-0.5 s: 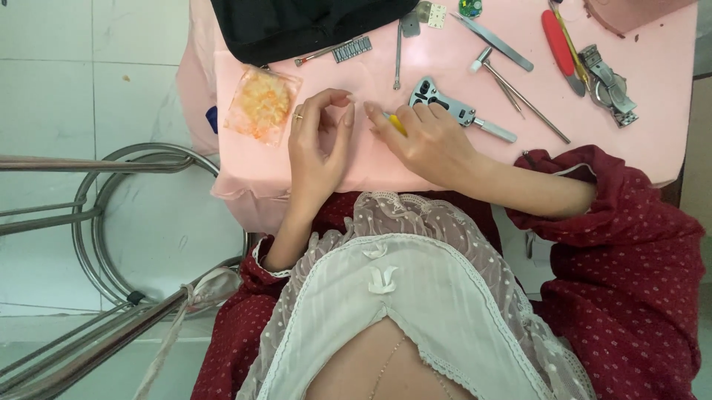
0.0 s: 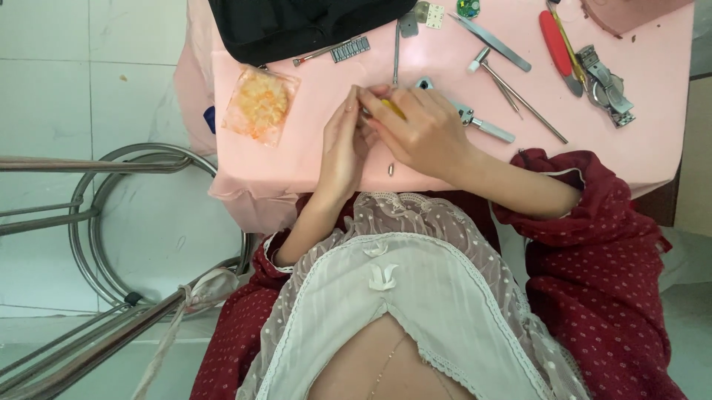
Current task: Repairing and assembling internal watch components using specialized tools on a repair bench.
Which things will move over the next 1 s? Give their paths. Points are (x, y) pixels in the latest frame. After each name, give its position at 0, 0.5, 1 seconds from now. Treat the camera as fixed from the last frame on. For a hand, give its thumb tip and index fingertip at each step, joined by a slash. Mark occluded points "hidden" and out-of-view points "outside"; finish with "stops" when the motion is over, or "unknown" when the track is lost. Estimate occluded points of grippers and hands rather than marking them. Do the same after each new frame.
yellow-handled watch case knife: (392, 109) (436, 105) (428, 129)
small metal watch part: (390, 170) (390, 170) (391, 145)
left hand: (351, 101)/(379, 88) (404, 180)/(388, 141) (384, 148)/(386, 142)
right hand: (368, 117)/(362, 94) (414, 101)/(418, 72) (405, 141)/(408, 109)

